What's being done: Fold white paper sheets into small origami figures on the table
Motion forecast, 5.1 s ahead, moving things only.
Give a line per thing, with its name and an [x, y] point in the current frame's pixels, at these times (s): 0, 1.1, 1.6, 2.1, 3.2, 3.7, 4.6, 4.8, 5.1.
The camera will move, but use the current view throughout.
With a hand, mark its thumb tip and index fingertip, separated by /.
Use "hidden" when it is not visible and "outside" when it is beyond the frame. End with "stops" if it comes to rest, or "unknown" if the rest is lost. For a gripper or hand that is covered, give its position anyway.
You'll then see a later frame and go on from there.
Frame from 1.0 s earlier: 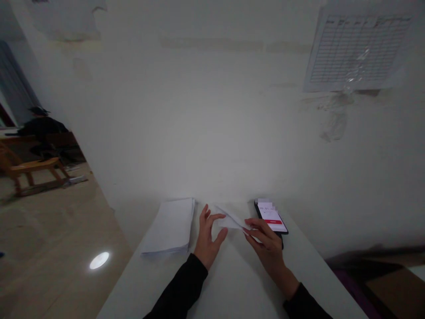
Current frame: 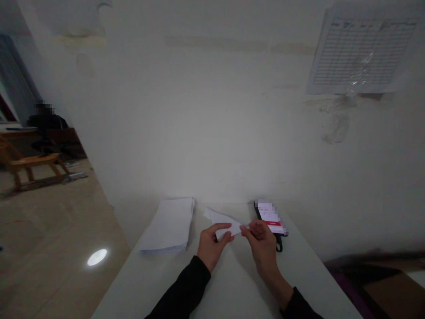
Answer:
folded white origami paper: [225, 225] [232, 235] [236, 236] [235, 235] [231, 228] [234, 219] [219, 230] stops
left hand: [234, 233]/[232, 226] [227, 241]/[228, 228] [222, 239]/[222, 235] [223, 237]/[222, 235] [210, 227]/[214, 231] [221, 226]/[213, 226] [228, 230]/[235, 228] stops
right hand: [243, 228]/[247, 228] [249, 228]/[248, 226] [251, 228]/[249, 228] [249, 229]/[250, 226] [245, 235]/[245, 229] [248, 227]/[254, 223] [239, 234]/[233, 242] [235, 240]/[232, 247] [236, 235]/[231, 245]

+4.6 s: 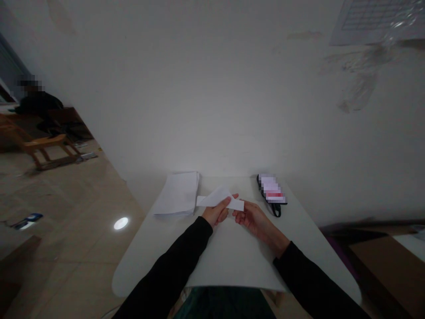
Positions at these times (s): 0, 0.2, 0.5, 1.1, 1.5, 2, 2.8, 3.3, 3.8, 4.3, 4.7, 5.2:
folded white origami paper: [221, 198] [222, 199] [222, 199] [222, 200] [225, 197] [231, 192] [232, 193] [236, 190] [226, 197] [229, 200] [231, 203] [234, 204]
left hand: [230, 197]/[237, 196] [232, 199]/[238, 199] [231, 199]/[236, 198] [231, 199]/[238, 200] [227, 196]/[236, 210] [222, 189]/[223, 194] [220, 190]/[219, 190] [225, 192]/[224, 192] [233, 204]/[228, 190] [234, 203]/[231, 186] [234, 202]/[231, 186] [235, 205]/[233, 189]
right hand: [240, 200]/[234, 207] [236, 205]/[233, 211] [237, 201]/[233, 209] [236, 205]/[235, 209] [240, 202]/[236, 208] [245, 198]/[242, 201] [245, 198]/[242, 202] [250, 195]/[246, 194] [243, 201]/[241, 200] [235, 208]/[237, 207] [234, 211]/[232, 207] [237, 206]/[235, 205]

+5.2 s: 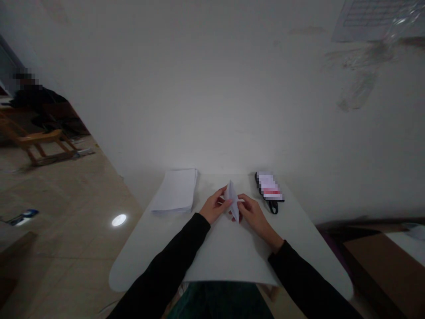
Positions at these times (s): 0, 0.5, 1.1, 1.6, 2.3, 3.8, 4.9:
folded white origami paper: [232, 201] [235, 202] [232, 197] [234, 203] [233, 212] [232, 194] [234, 197]
left hand: [233, 202]/[230, 186] [230, 201]/[230, 192] [231, 199]/[226, 191] [233, 202]/[228, 189] [235, 204]/[228, 207] [232, 197]/[231, 197] [237, 207]/[236, 206]
right hand: [234, 203]/[232, 202] [241, 201]/[236, 192] [238, 208]/[231, 197] [239, 199]/[238, 198] [235, 202]/[234, 199] [239, 197]/[238, 211] [241, 196]/[239, 199]

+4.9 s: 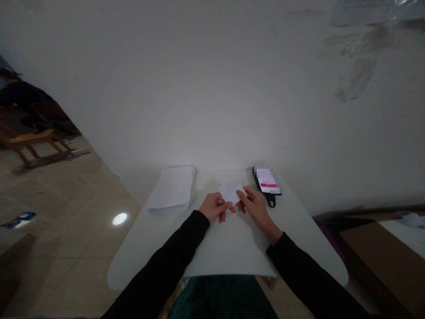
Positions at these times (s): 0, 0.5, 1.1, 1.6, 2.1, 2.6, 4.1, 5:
folded white origami paper: [231, 192] [226, 201] [228, 201] [226, 206] [221, 238] [218, 235] [219, 239] [218, 239]
left hand: [234, 202]/[233, 202] [227, 192]/[223, 194] [224, 190]/[227, 193] [228, 202]/[222, 206] [215, 235]/[218, 235] [210, 247]/[218, 240] [209, 236]/[217, 228] [208, 228]/[209, 224]
right hand: [238, 191]/[236, 194] [229, 200]/[225, 201] [228, 205]/[227, 207] [229, 208]/[230, 201] [225, 263]/[223, 243] [230, 244]/[222, 240] [223, 227]/[225, 235] [224, 224]/[226, 235]

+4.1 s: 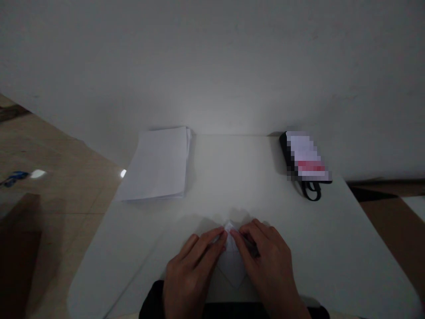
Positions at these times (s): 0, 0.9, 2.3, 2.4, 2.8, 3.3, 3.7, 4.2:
folded white origami paper: [231, 255] [231, 255] [234, 256] [235, 253] [237, 259] [236, 260] [233, 262] [228, 268]
left hand: [217, 255]/[229, 238] [214, 240]/[216, 230] [231, 276]/[235, 250] [229, 279]/[234, 250] [221, 278]/[235, 250] [226, 276]/[235, 253] [223, 278]/[236, 255] [207, 287]/[218, 265]
right hand: [236, 232]/[238, 242] [239, 229]/[241, 242] [243, 264]/[237, 245] [244, 272]/[236, 249] [265, 274]/[246, 248] [283, 276]/[266, 250] [247, 274]/[229, 249] [250, 273]/[232, 250]

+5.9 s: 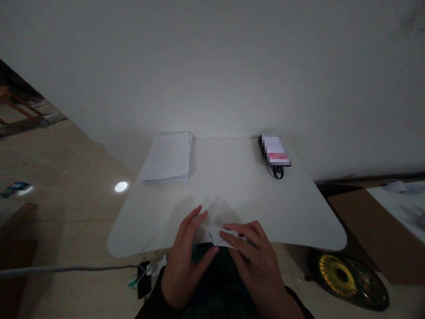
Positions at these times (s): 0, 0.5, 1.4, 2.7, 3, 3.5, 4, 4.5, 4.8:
folded white origami paper: [222, 236] [221, 220] stops
left hand: [209, 242]/[208, 215] [212, 210]/[217, 210] [215, 235]/[220, 227] [213, 224]/[219, 215] [210, 226]/[222, 214] [210, 226]/[219, 219] [213, 230]/[220, 221] [223, 239]/[224, 218] [230, 246]/[230, 221]
right hand: [233, 241]/[220, 234] [232, 224]/[228, 214] [231, 233]/[226, 225] [228, 215]/[233, 222] [227, 213]/[233, 221] [226, 209]/[234, 219] [228, 236]/[221, 221] [239, 234]/[232, 221] [239, 233]/[232, 221]

